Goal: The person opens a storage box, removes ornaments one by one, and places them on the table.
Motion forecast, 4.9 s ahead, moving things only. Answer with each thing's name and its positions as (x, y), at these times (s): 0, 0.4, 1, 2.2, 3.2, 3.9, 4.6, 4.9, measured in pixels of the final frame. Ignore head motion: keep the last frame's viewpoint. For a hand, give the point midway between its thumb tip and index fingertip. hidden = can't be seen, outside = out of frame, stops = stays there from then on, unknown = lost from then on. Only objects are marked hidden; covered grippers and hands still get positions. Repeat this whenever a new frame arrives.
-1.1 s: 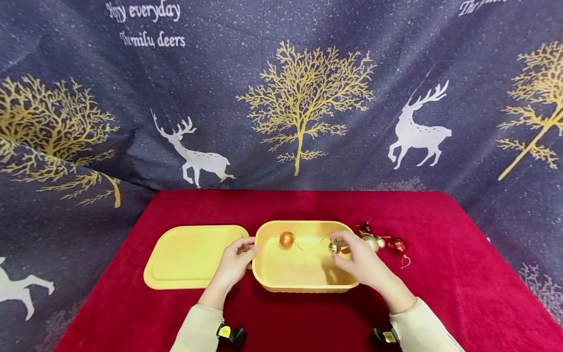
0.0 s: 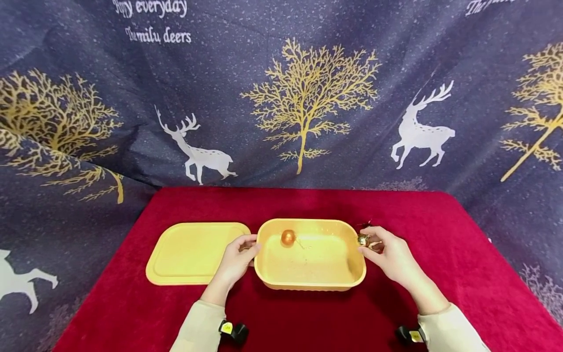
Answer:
small shiny gold ornament: (364, 241) (376, 242) (385, 246) hidden (382, 246) stops
right hand: (360, 243) (374, 245) (383, 249) (377, 242) (333, 236) (304, 239) (288, 243) (286, 244)

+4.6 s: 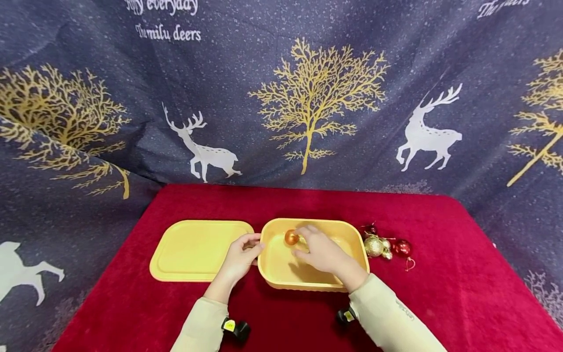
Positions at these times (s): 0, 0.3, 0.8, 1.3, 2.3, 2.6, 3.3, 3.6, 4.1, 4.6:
orange ball ornament: (291, 237) (291, 237) (293, 244) (296, 250) (310, 250) (315, 249) (333, 245) (340, 242) (358, 242) (373, 241)
right hand: (292, 243) (290, 244) (290, 249) (291, 253) (305, 253) (309, 250) (327, 246) (337, 243) (354, 243) (370, 242)

